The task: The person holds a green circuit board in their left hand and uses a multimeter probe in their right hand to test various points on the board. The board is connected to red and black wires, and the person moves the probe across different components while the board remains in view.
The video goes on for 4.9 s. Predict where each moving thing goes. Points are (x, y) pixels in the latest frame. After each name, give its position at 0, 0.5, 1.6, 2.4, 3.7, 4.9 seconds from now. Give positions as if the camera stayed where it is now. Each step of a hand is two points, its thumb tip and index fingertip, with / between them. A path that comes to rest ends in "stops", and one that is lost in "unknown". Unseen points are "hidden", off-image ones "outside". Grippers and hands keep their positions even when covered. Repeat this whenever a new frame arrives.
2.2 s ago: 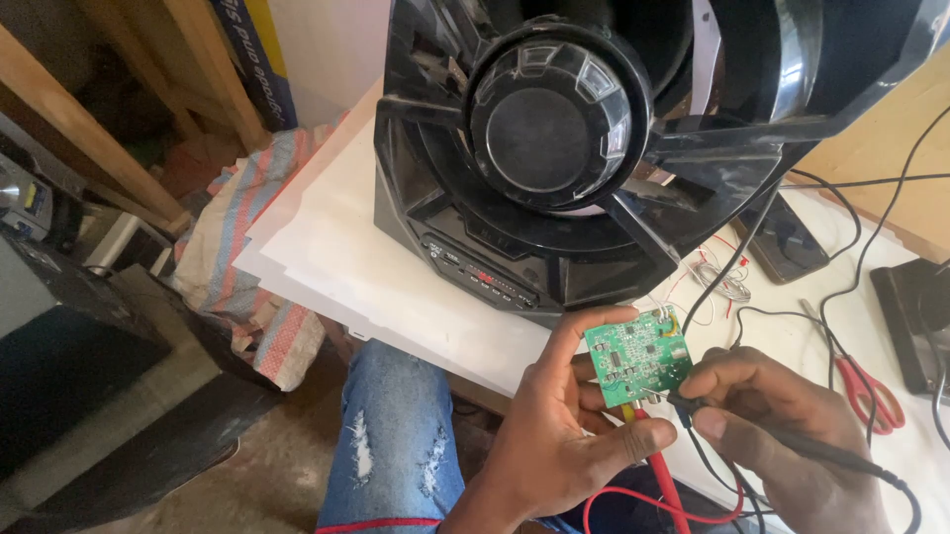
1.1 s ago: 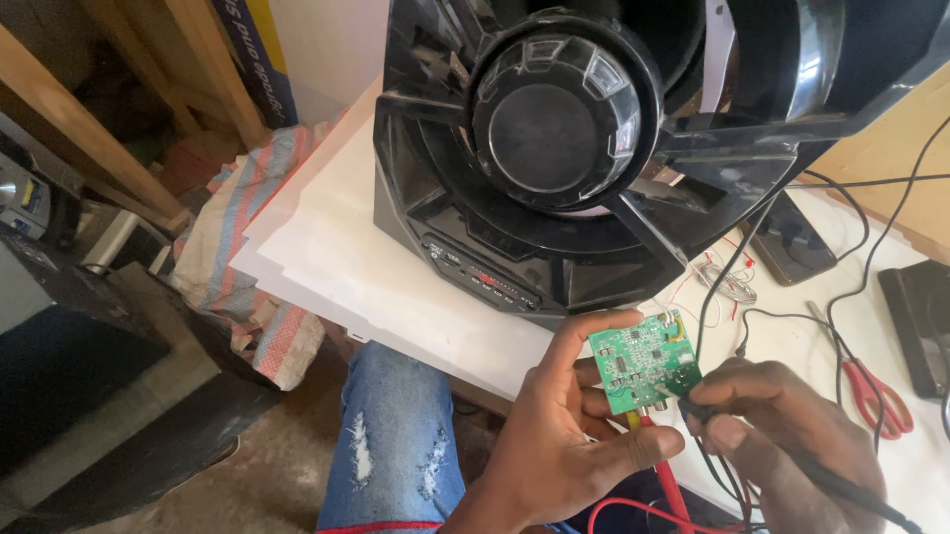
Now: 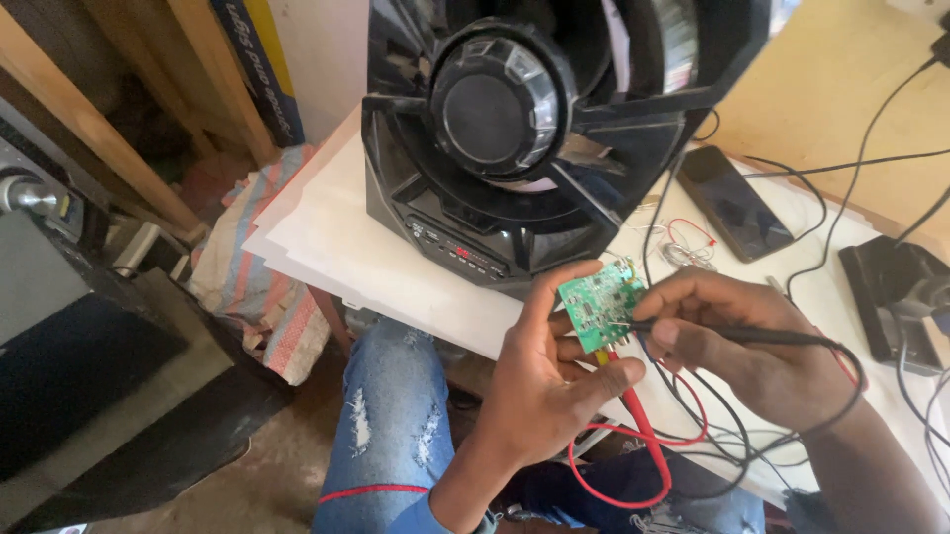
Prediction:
green circuit board: (601, 306) (616, 304) (619, 331) (612, 321) (601, 315) (599, 315)
black multimeter probe: (727, 332) (736, 322) (714, 365) (703, 371) (697, 373) (689, 367)
red multimeter probe: (637, 411) (652, 414) (645, 444) (621, 437) (603, 429) (602, 424)
left hand: (642, 365)/(604, 270) (656, 371)/(614, 269) (651, 409)/(598, 289) (632, 396)/(602, 287) (608, 374)/(595, 279) (613, 384)/(586, 277)
right hand: (660, 332)/(640, 322) (670, 322)/(652, 315) (655, 342)/(637, 334) (645, 345)/(630, 332) (638, 346)/(623, 334) (631, 342)/(617, 329)

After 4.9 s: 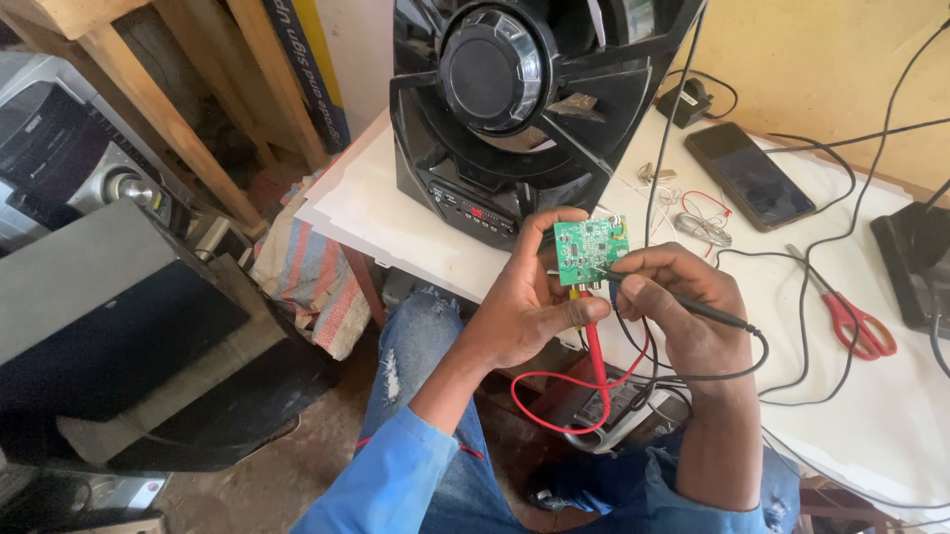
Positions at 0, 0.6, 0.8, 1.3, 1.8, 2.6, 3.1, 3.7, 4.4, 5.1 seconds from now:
red multimeter probe: (595, 346) (590, 338) (591, 336) (589, 320) (589, 313) stops
left hand: (601, 303)/(584, 221) (600, 298)/(582, 221) (599, 295)/(583, 221) (600, 284)/(581, 219) (598, 280)/(582, 220) (597, 284)/(582, 218) stops
right hand: (627, 280)/(616, 272) (635, 279)/(622, 268) (641, 278)/(631, 267) (631, 279)/(624, 269) (630, 281)/(622, 272) (629, 280)/(620, 272) (629, 281)/(622, 273) (628, 280)/(621, 273) (628, 280)/(621, 273) (630, 288)/(637, 276)

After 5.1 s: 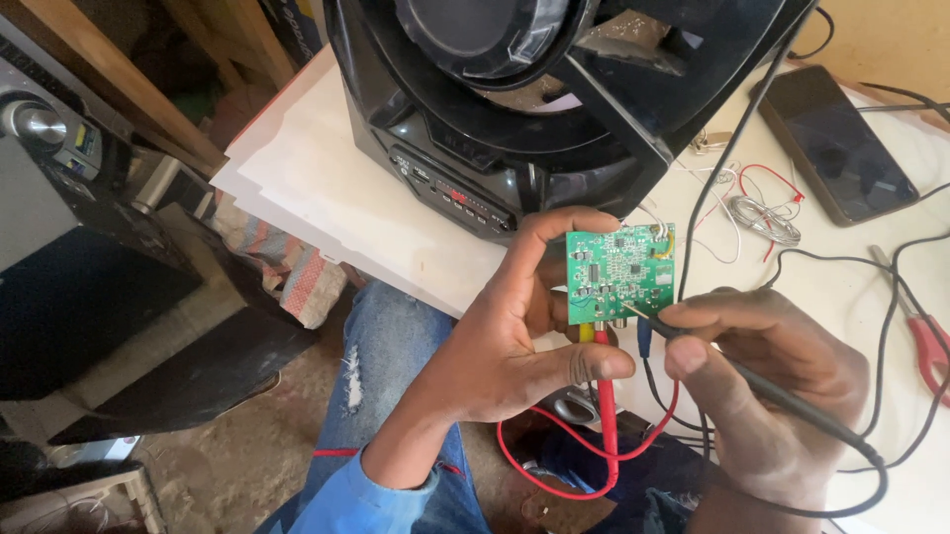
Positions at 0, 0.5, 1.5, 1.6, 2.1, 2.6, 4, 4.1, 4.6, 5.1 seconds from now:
right hand: (674, 340)/(684, 316) (666, 338)/(673, 310) (667, 335)/(665, 305) (668, 335)/(664, 308) (668, 334)/(663, 310) (677, 331)/(666, 312) (668, 331)/(657, 309) (668, 329)/(659, 307) (668, 330)/(657, 309) (663, 331)/(653, 316)

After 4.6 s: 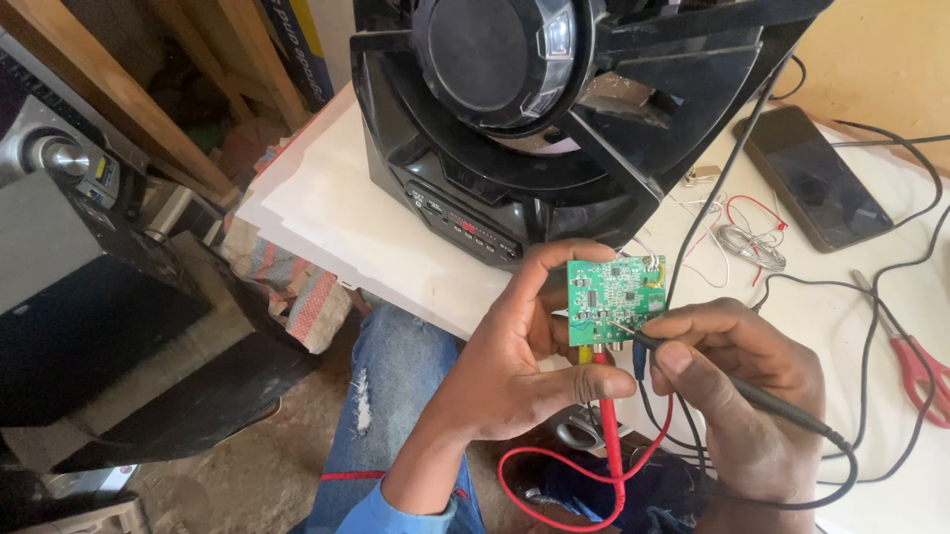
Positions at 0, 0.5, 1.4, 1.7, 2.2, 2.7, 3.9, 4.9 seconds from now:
green circuit board: (616, 300) (621, 300) (641, 330) (645, 331) (634, 295) (621, 291) stops
black multimeter probe: (735, 386) (735, 388) (738, 386) (740, 385) (738, 369) (730, 375) (732, 376) (711, 436)
red multimeter probe: (609, 420) (615, 425) (635, 458) (638, 459) (630, 428) (605, 416) (620, 403) (624, 413)
left hand: (628, 385)/(610, 260) (635, 381)/(615, 261) (656, 422)/(620, 279) (662, 427)/(626, 278) (652, 378)/(621, 248) (624, 370)/(612, 245) (644, 358)/(615, 243) (616, 359)/(607, 240)
right hand: (667, 349)/(656, 329) (662, 350)/(652, 336) (670, 360)/(662, 357) (669, 357)/(665, 358) (665, 332)/(654, 323) (664, 339)/(649, 327) (670, 335)/(648, 327) (603, 407)/(667, 401)

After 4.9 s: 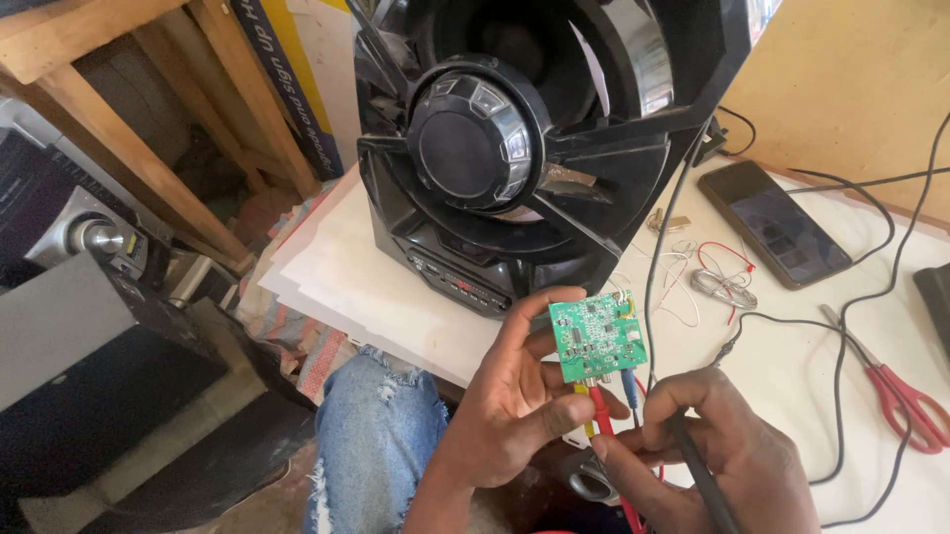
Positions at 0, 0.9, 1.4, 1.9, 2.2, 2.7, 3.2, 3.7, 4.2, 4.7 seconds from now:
black multimeter probe: (698, 472) (687, 468) (705, 441) (709, 408) (714, 386) (706, 383) (706, 383) (711, 385) (706, 381) (700, 373)
red multimeter probe: (612, 452) (603, 463) (598, 461) (593, 464) (593, 464) (600, 464) (606, 469) (599, 474) (597, 465) (588, 439)
left hand: (592, 401)/(583, 295) (579, 416)/(577, 290) (583, 421)/(575, 289) (581, 428)/(578, 298) (585, 428)/(576, 301) (589, 431)/(576, 307) (594, 432)/(577, 305) (591, 435)/(577, 302) (582, 427)/(579, 299) (576, 400)/(577, 294)
right hand: (597, 448)/(654, 440) (584, 435)/(648, 433) (732, 439)/(657, 403) (643, 393)/(659, 352) (667, 367)/(643, 353) (659, 371)/(635, 360) (653, 367)/(631, 363) (657, 365)/(633, 363) (656, 363)/(630, 361) (656, 357)/(628, 358)

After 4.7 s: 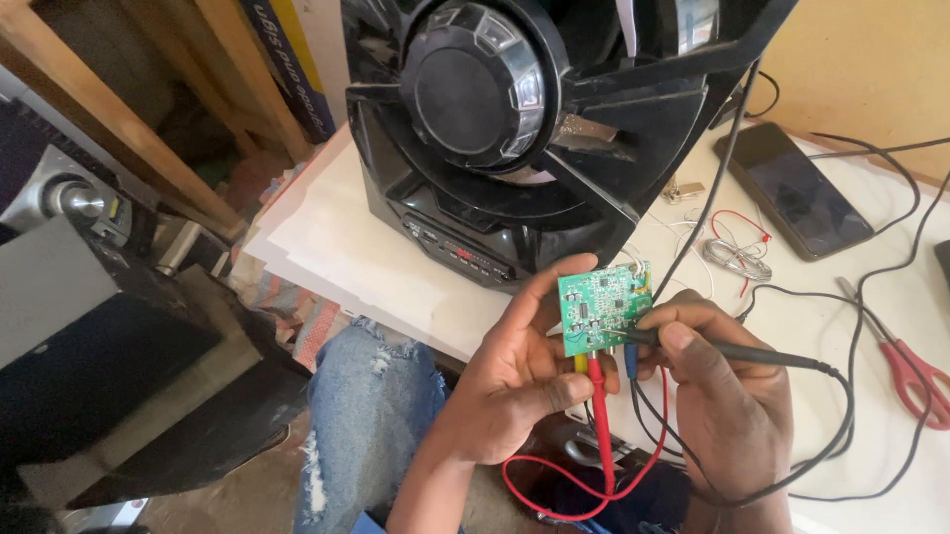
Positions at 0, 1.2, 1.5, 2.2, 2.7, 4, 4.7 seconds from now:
black multimeter probe: (723, 350) (726, 346) (727, 346) (742, 358) (732, 353) (677, 342) (701, 367)
red multimeter probe: (601, 418) (599, 414) (597, 416) (590, 411) (593, 418) (593, 448) (567, 410)
left hand: (591, 379)/(591, 263) (592, 376)/(592, 255) (597, 377)/(594, 257) (590, 364)/(594, 260) (599, 375)/(595, 255) (624, 409)/(576, 260) (589, 391)/(546, 327)
right hand: (675, 332)/(643, 332) (681, 327)/(652, 327) (680, 330)/(649, 328) (702, 330)/(676, 323) (679, 329)/(654, 328) (637, 322)/(624, 313) (637, 326)/(626, 337)

